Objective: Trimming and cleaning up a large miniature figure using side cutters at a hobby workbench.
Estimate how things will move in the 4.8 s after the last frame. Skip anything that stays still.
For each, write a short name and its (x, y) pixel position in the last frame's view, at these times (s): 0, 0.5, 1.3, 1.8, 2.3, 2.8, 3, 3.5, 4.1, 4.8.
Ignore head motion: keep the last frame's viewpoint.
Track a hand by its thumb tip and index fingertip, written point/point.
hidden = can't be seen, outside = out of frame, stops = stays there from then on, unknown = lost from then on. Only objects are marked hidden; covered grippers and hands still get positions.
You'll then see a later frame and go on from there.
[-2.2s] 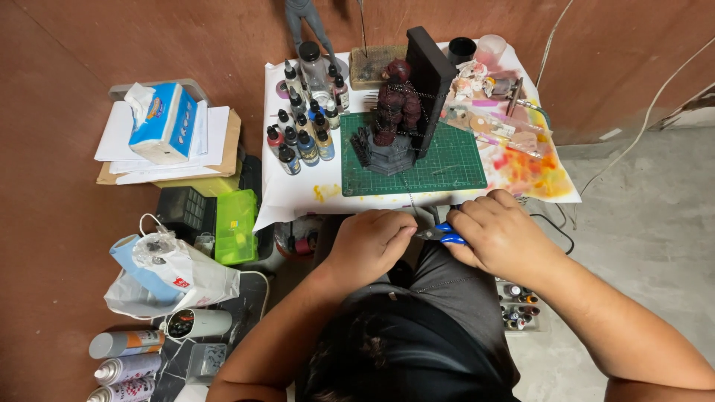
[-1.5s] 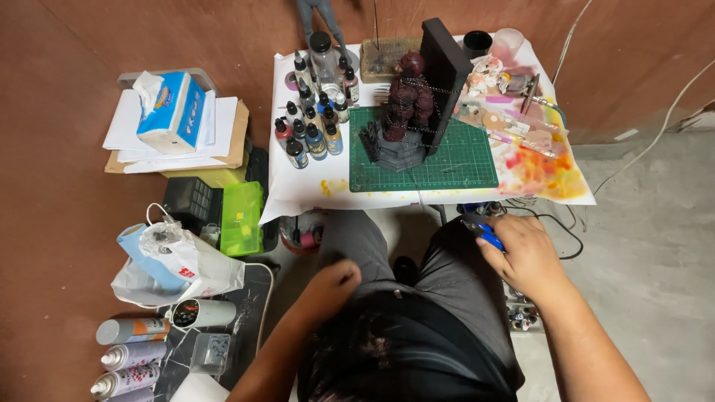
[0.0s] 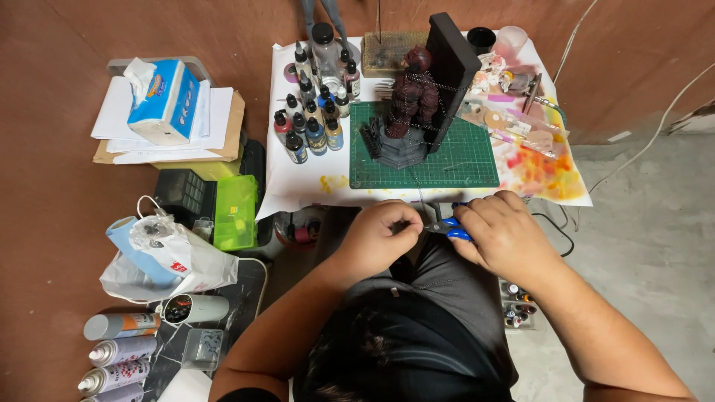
blue-handled side cutters: (450, 228) (448, 225) (447, 224) (445, 224) (479, 193) (480, 196) (483, 193) (479, 166) (471, 139) (456, 132)
left hand: (417, 226)/(421, 225) (414, 219)/(420, 219) (414, 220)/(418, 220) (412, 215)/(418, 214) (415, 151)/(400, 134) (418, 139)/(428, 136) (424, 138)/(433, 136) (427, 145)/(437, 130) (432, 142)/(433, 140) (430, 147)/(430, 144)
right hand: (448, 237)/(460, 217) (447, 232)/(457, 209) (448, 231)/(458, 211) (451, 239)/(451, 212) (480, 207)/(478, 183) (481, 210)/(481, 189) (481, 206)/(483, 187) (478, 178)/(483, 161) (473, 148)/(468, 132) (459, 141)/(454, 125)

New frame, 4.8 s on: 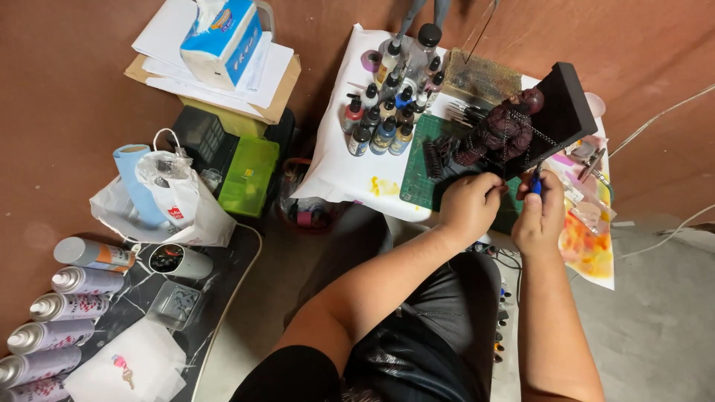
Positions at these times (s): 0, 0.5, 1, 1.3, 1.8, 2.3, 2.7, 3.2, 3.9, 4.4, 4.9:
blue-handled side cutters: (535, 182) (538, 201) (541, 211) (537, 209) (536, 207) (527, 201) (524, 199) (522, 196) (521, 198) (653, 134) (639, 43)
left hand: (499, 186)/(499, 183) (504, 188)/(502, 182) (512, 192)/(506, 190) (510, 191)/(510, 187) (500, 198)/(511, 188) (497, 198)/(505, 190) (499, 198)/(506, 190) (496, 199)/(503, 191) (499, 199)/(504, 193) (496, 201)/(508, 191) (491, 205)/(505, 198)
right hand: (538, 193)/(534, 174) (535, 211)/(544, 194) (535, 220)/(546, 204) (532, 220)/(544, 204) (531, 217)/(543, 202) (523, 211)/(535, 195) (525, 209)/(525, 198) (527, 205)/(523, 198) (527, 208)/(522, 201) (657, 150)/(634, 134) (644, 58)/(618, 39)

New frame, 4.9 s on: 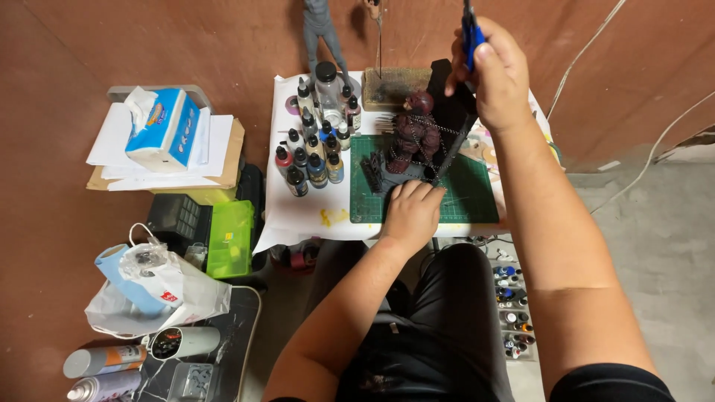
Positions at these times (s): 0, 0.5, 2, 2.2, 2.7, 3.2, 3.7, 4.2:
blue-handled side cutters: (471, 33) (460, 40) (448, 210) (445, 208) (446, 201) stops
dark red chained figure with black slab and base: (426, 133) (419, 137) (412, 146) stops
left hand: (433, 202)/(443, 192) (425, 202)/(434, 197) (419, 209)/(419, 205) (418, 209)/(420, 206) (419, 206)/(423, 198) stops
right hand: (477, 46)/(458, 33) (463, 55)/(453, 52) (449, 220)/(450, 201) (448, 218)/(448, 200) (458, 206)/(450, 203) (454, 207)/(448, 203) (455, 204)/(448, 205) (454, 198)/(467, 219)

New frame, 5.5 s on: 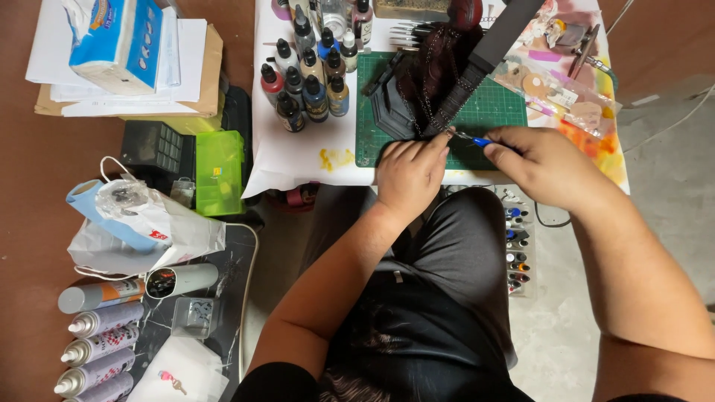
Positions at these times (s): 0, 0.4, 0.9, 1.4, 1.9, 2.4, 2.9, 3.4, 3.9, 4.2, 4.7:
blue-handled side cutters: (479, 141) (479, 144) (477, 149) (478, 149) (473, 156) (465, 157) (461, 155) (464, 150) (465, 148) (465, 151) (460, 152)
dark red chained figure with black slab and base: (440, 69) (441, 72) (443, 70) (448, 66) (452, 72) stops
left hand: (443, 149)/(450, 136) (449, 154)/(450, 140) (451, 157)/(446, 147) (449, 136)/(432, 120) (433, 134)/(423, 121) (429, 135)/(422, 99) (433, 136)/(429, 107) (434, 136)/(427, 110) (434, 136)/(427, 111) (435, 136)/(427, 111) (434, 137)/(437, 128)
right hand: (491, 149)/(482, 144) (486, 155)/(480, 141) (482, 157)/(476, 147) (485, 157)/(479, 148) (475, 163)/(473, 147) (465, 166)/(464, 149) (462, 165)/(467, 147) (465, 165)/(473, 143) (465, 164)/(476, 141) (463, 166)/(476, 143) (459, 168)/(471, 142)

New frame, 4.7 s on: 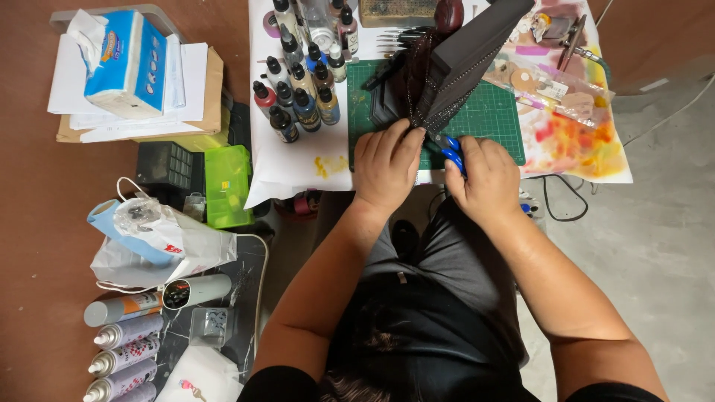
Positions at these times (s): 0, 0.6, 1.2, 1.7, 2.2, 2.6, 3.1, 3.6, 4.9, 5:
left hand: (420, 138)/(421, 129) (418, 137)/(419, 130) (418, 139)/(417, 130) (423, 144)/(416, 128) (426, 143)/(417, 137) (429, 147)/(423, 142) (429, 154)/(427, 139) (431, 136)/(434, 137) (431, 135)/(431, 132) (432, 134)/(430, 131)

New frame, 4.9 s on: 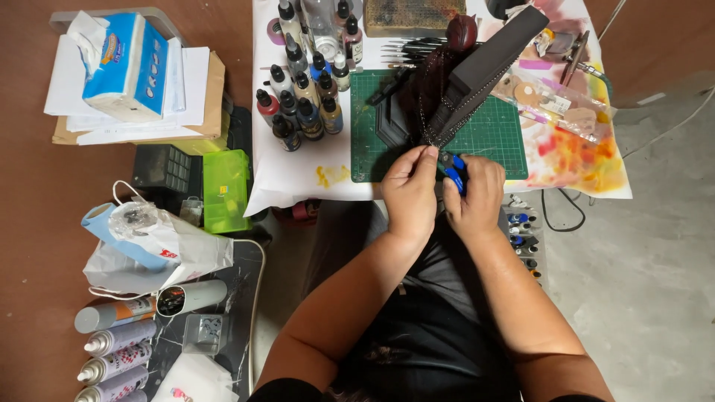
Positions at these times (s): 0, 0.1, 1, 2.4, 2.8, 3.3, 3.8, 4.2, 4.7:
blue-handled side cutters: (452, 168) (453, 167) (458, 167) (459, 168) (460, 165) (463, 160) stops
right hand: (444, 184)/(460, 158) (445, 184)/(461, 158) (455, 182)/(466, 157) (455, 181)/(463, 158) (455, 180)/(467, 156) (459, 179)/(474, 148) (464, 175)/(479, 140) stops

